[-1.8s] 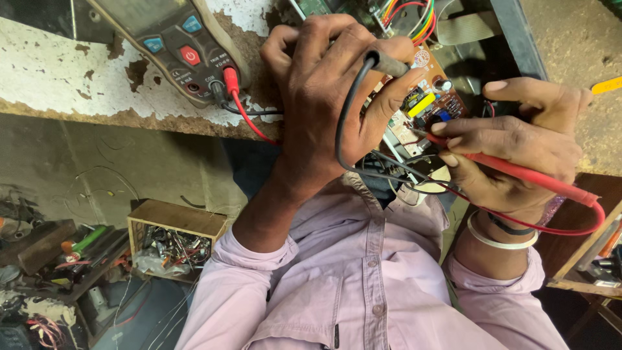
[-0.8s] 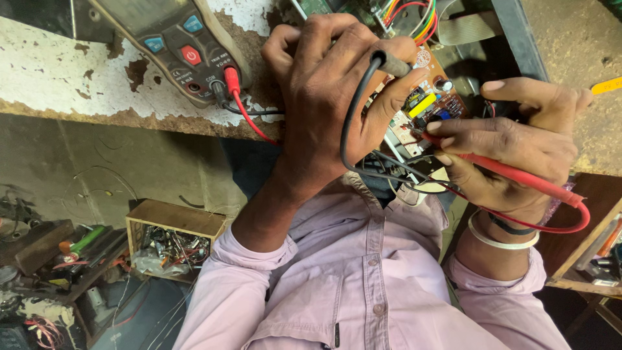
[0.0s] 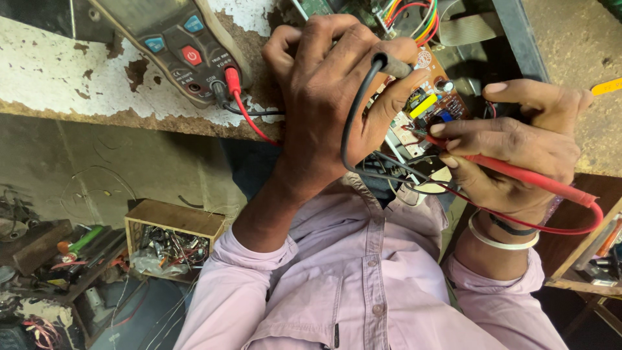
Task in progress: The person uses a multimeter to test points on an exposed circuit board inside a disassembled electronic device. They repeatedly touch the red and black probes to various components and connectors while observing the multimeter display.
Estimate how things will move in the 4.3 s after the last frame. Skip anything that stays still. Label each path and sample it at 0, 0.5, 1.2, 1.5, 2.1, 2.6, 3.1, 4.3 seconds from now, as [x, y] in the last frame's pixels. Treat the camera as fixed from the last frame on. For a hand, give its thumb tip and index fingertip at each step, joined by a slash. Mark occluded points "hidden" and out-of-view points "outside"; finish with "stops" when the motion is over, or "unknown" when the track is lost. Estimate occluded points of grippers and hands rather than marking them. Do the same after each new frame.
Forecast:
red multimeter probe: [507, 170] [507, 169] [507, 169] [508, 171] [504, 172] [482, 181] [479, 180] [508, 177]
left hand: [429, 78]/[415, 56] [431, 76]/[413, 52] [430, 78]/[409, 54] [429, 77]/[409, 55] [426, 81]/[419, 63] [426, 79]/[411, 66] [424, 80]/[406, 70] [427, 79]/[401, 73]
right hand: [440, 148]/[451, 134] [437, 152]/[450, 136] [435, 151]/[451, 132] [440, 154]/[454, 140] [436, 151]/[448, 139] [431, 153]/[430, 138] [435, 161]/[427, 130] [469, 173]/[464, 142]

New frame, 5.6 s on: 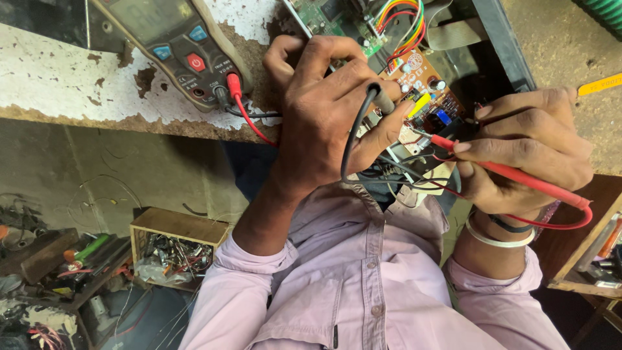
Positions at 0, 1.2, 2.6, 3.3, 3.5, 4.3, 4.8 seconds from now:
red multimeter probe: [507, 172] [483, 167] [485, 164] [544, 173] [537, 175] [576, 130] [605, 131]
black multimeter probe: [383, 100] [386, 90] [386, 84] [384, 84] [379, 85] stops
left hand: [406, 109]/[393, 90] [406, 110]/[383, 94] [409, 108]/[379, 97] [404, 106]/[383, 97] [406, 104]/[385, 95] [409, 103]/[387, 94] [407, 101]/[390, 90]
right hand: [449, 152]/[465, 140] [433, 150]/[440, 133] [430, 145]/[440, 130] [496, 153]/[502, 142] [491, 156]/[495, 145] [555, 138]/[577, 98] [600, 174]/[581, 104]

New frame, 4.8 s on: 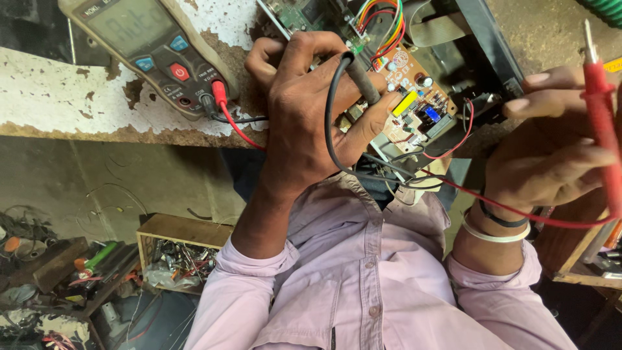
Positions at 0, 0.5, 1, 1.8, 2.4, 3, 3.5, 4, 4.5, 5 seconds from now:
red multimeter probe: [603, 122] [570, 112] [552, 117] [543, 117] [531, 117] [567, 117] [529, 118] [526, 117] [525, 120] [552, 118]
black multimeter probe: [363, 82] [363, 80] [361, 79] [361, 77] [365, 74] [353, 72] [343, 73] [353, 76] [354, 71] [318, 82]
left hand: [395, 99]/[378, 88] [400, 98]/[378, 91] [401, 94]/[379, 88] [401, 93]/[379, 87] [400, 92]/[379, 86] [398, 90]/[377, 87] [396, 83]/[378, 81] [399, 82]/[380, 77] [399, 82]/[378, 74] [380, 80]/[370, 67]
right hand: [598, 167]/[577, 95] [531, 114]/[547, 76] [488, 95]/[498, 83] [464, 98]/[469, 87] [452, 108]/[462, 88] [512, 108]/[513, 79] [449, 104]/[466, 86] [447, 102]/[463, 87] [446, 109]/[460, 85] [495, 111]/[502, 84]

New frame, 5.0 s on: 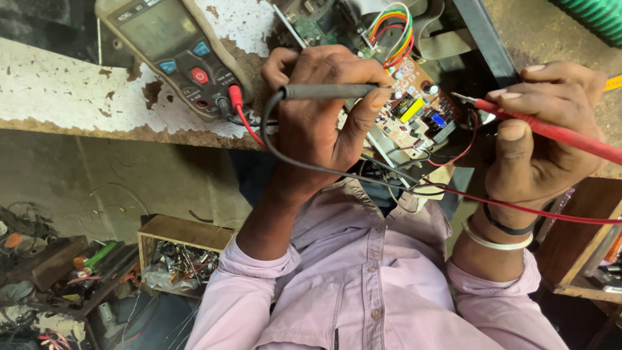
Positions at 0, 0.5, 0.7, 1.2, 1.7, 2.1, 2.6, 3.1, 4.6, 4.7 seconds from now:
red multimeter probe: [552, 131] [548, 130] [547, 129] [549, 130] [557, 132] [479, 143] [470, 128] [469, 107] [486, 98] [482, 100]
black multimeter probe: [332, 91] [331, 92] [339, 88] [337, 79] [330, 78] [351, 89] [358, 81] [371, 83] [366, 89] [369, 91]
left hand: [391, 91]/[382, 79] [372, 98]/[379, 92] [372, 101]/[377, 96] [378, 93]/[382, 89] [379, 96]/[381, 90] [394, 104]/[373, 98] [392, 94]/[372, 81] [396, 95]/[374, 84] stops
right hand: [498, 123]/[505, 98] [494, 118]/[501, 96] [493, 118]/[500, 95] [494, 116]/[500, 95] [511, 126]/[521, 97] [411, 122]/[431, 113] [402, 119]/[424, 108] [404, 111]/[425, 106] [418, 100]/[432, 99] [418, 103]/[431, 100]

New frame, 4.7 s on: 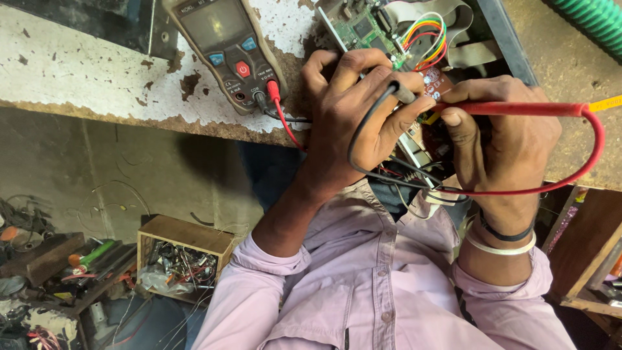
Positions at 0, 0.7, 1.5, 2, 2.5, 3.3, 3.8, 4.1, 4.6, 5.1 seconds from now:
red multimeter probe: [508, 109] [508, 111] [518, 104] [507, 100] [513, 98] [512, 99] [535, 104] [517, 103] [508, 102] [518, 92]
black multimeter probe: [404, 93] [409, 85] [425, 88] [425, 83] [426, 82] [428, 82] [417, 88] [388, 93] [398, 99] [410, 83]
left hand: [432, 102]/[413, 87] [428, 102]/[421, 83] [436, 105]/[413, 79] [434, 106]/[414, 75] [434, 104]/[414, 74] [437, 105]/[414, 77] [436, 106]/[411, 78] [426, 102]/[415, 85] [430, 97]/[414, 81] [449, 87]/[443, 77]
right hand: [447, 108]/[458, 106] [449, 110]/[459, 108] [446, 113]/[458, 108] [441, 110]/[451, 102] [445, 115]/[455, 109] [447, 114]/[455, 111] [474, 103]/[479, 93] [457, 97]/[465, 99] [448, 94]/[459, 97] [464, 95]/[476, 86]

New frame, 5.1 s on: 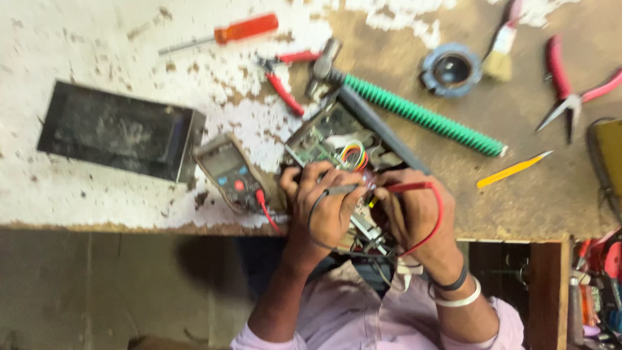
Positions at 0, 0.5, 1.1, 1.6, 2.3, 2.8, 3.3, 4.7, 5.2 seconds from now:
red multimeter probe: [406, 187] [399, 184] [395, 187] [399, 183] [390, 182] [387, 186] [387, 179] [400, 170] [392, 170]
black multimeter probe: [342, 190] [343, 187] [336, 185] [343, 186] [337, 184] [325, 183] stops
left hand: [364, 189]/[360, 184] [367, 189]/[363, 184] [363, 187]/[359, 181] [365, 189]/[361, 183] [362, 186]/[358, 181] [357, 185]/[354, 180] [357, 186]/[354, 181] [349, 185]/[346, 184] [350, 184]/[346, 183]
right hand: [378, 192]/[383, 186] [381, 192]/[387, 183] [379, 197]/[387, 189] [380, 192]/[386, 188] [376, 190]/[384, 182] [377, 197]/[381, 184] [373, 191]/[380, 183] [369, 178]/[374, 177] [363, 181]/[370, 177]

